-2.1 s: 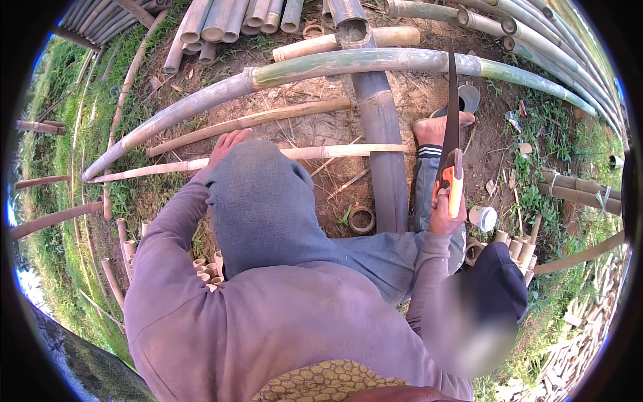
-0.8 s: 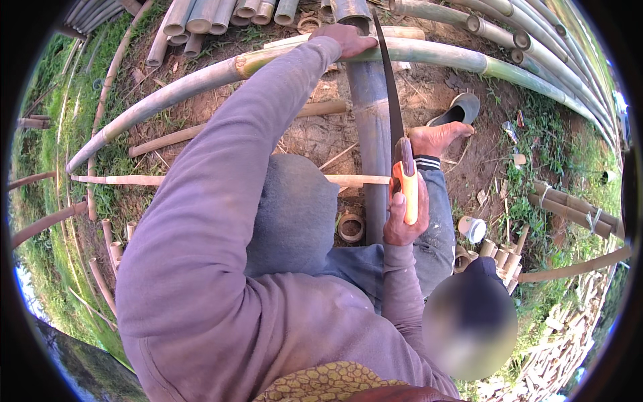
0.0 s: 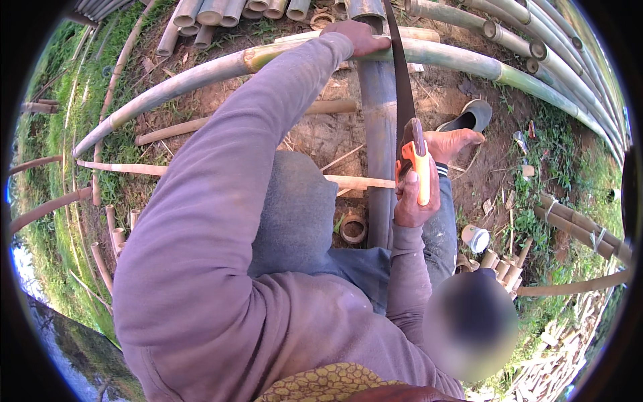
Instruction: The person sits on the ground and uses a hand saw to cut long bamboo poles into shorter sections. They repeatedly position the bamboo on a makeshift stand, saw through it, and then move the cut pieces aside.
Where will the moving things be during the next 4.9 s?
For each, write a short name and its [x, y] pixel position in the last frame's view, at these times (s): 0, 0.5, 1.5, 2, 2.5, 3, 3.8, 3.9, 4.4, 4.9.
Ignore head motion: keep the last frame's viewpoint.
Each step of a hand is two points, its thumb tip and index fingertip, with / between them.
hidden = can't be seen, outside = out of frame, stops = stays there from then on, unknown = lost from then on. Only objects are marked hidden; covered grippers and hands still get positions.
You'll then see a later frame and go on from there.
hand saw with orange handle: [407, 116] [407, 94] [412, 90] [417, 166] [413, 145] [415, 111] [414, 155] [415, 65] [416, 84] [411, 129]
long green bamboo pole: [311, 48] [313, 47] [328, 61] [334, 59] [335, 58] [336, 58] [339, 57] [342, 56] [341, 53] [337, 50]
left hand: [389, 44]/[366, 39] [387, 42]/[364, 38] [321, 73]/[323, 50] [323, 73]/[325, 52] [322, 73]/[324, 52] [323, 69]/[326, 46] [323, 71]/[327, 50] [327, 71]/[330, 49] [326, 71]/[332, 47] [318, 64]/[326, 48]
right hand: [413, 173]/[423, 157] [409, 148]/[422, 133] [418, 138]/[433, 123] [416, 229]/[434, 207] [414, 215]/[431, 197] [420, 168]/[434, 152] [415, 209]/[430, 189] [422, 107]/[433, 95] [421, 129]/[434, 117] [413, 198]/[428, 180]

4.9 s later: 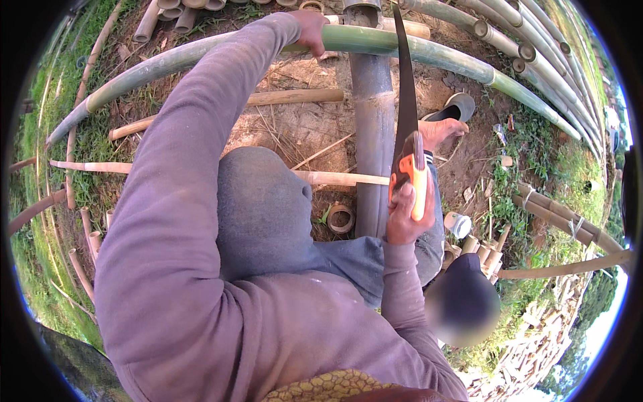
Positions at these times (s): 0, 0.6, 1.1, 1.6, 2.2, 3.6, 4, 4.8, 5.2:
hand saw with orange handle: [408, 123] [412, 94] [425, 76] [426, 150] [424, 126] [423, 63] [428, 108] [423, 79] [419, 144]
long green bamboo pole: [330, 38] [336, 37] [347, 46] [348, 42] [348, 38] [347, 41] [352, 38] [356, 35] [349, 34]
left hand: [312, 51]/[320, 36] [316, 53]/[326, 38] [333, 53]/[342, 34] [333, 51]/[335, 36] [332, 48]/[339, 27] [335, 57]/[343, 36] [339, 48]/[342, 30] [342, 51]/[346, 30] [335, 49]/[341, 31]
right hand: [409, 190]/[422, 172] [412, 146]/[426, 133] [433, 130]/[445, 118] [427, 221]/[429, 216] [426, 190]/[427, 187] [434, 111]/[444, 100] [436, 174]/[451, 156] [428, 129]/[440, 116] [424, 210]/[436, 189]

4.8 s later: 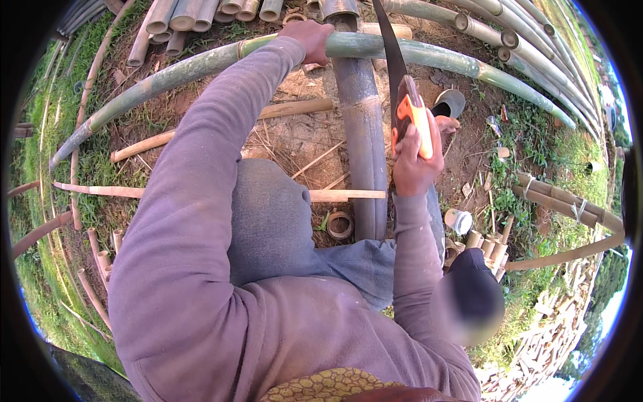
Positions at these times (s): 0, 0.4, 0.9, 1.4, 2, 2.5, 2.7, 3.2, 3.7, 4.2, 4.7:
hand saw with orange handle: [400, 78] [402, 139] [397, 99] [402, 120] [396, 141] [394, 117] [391, 117] [394, 130] [395, 112] [396, 81] [407, 108]
long green bamboo pole: [334, 44] [327, 44] [326, 45] [326, 49] [330, 55] [331, 49] [329, 48] [330, 45] [172, 72] [177, 67] [182, 93]
left hand: [322, 61]/[324, 40] [315, 60]/[319, 41] [317, 59]/[322, 42] [313, 61]/[320, 38] [320, 67]/[320, 49] [319, 69]/[325, 47] [317, 64]/[323, 43] [315, 64]/[314, 51] [311, 59]/[312, 50] [314, 59]/[318, 44] [312, 89]/[324, 56]
right hand: [410, 127]/[422, 113] [415, 206]/[426, 185] [408, 164]/[421, 145] [413, 180]/[425, 162] [414, 200]/[426, 181] [404, 168]/[416, 151] [402, 164]/[415, 149] [399, 185]/[412, 166] [397, 156]/[410, 140] [398, 110]/[404, 101] [373, 157]/[397, 138]

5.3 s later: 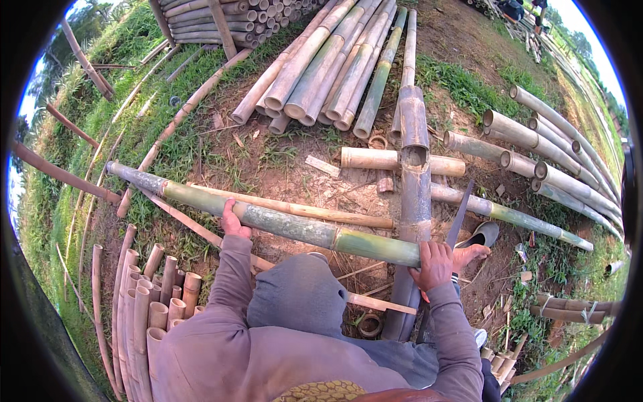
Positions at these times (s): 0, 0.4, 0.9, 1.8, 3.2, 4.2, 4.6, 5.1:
hand saw with orange handle: [455, 229] [455, 229] [455, 229] [455, 229] [469, 240] [492, 269] [472, 258] [472, 258]
long green bamboo pole: [259, 217] [301, 151] [339, 147] [362, 108] [315, 72] stops
green bamboo section: [502, 213] [502, 213] [502, 213] [502, 213] [511, 214] [469, 215] [328, 196] [306, 205]
left hand: [232, 194]/[234, 193] [314, 138]/[305, 135] [382, 180]/[368, 166] [336, 235]/[338, 227] [425, 197]/[430, 184] [311, 179]/[328, 156] [146, 176]/[146, 154] [256, 186]/[257, 197]
right hand: [411, 266]/[422, 243] [418, 330]/[439, 308] [448, 358]/[471, 336] [339, 212]/[351, 209] [409, 275]/[428, 272] [477, 280]/[476, 283] [481, 209]/[469, 219] [426, 227]/[434, 196]

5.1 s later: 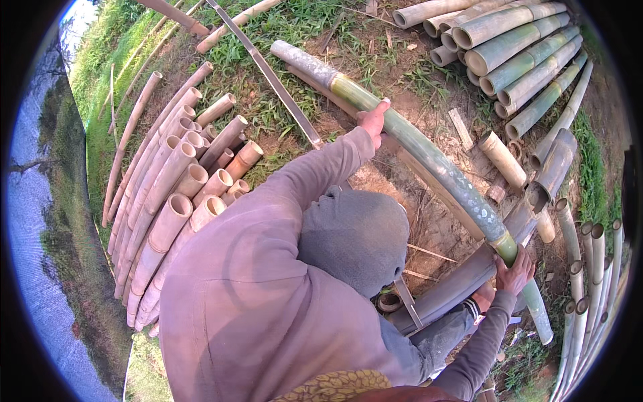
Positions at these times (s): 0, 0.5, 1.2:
green bamboo section: [432, 161] [422, 124] [422, 124]
thin bamboo measuring strip: [301, 121] [294, 115] [417, 144]
left hand: [383, 97]/[372, 107] [307, 92]/[280, 90] [430, 158]/[439, 166]
right hand: [495, 259]/[521, 241] [414, 222]/[435, 202] [498, 307]/[513, 299]

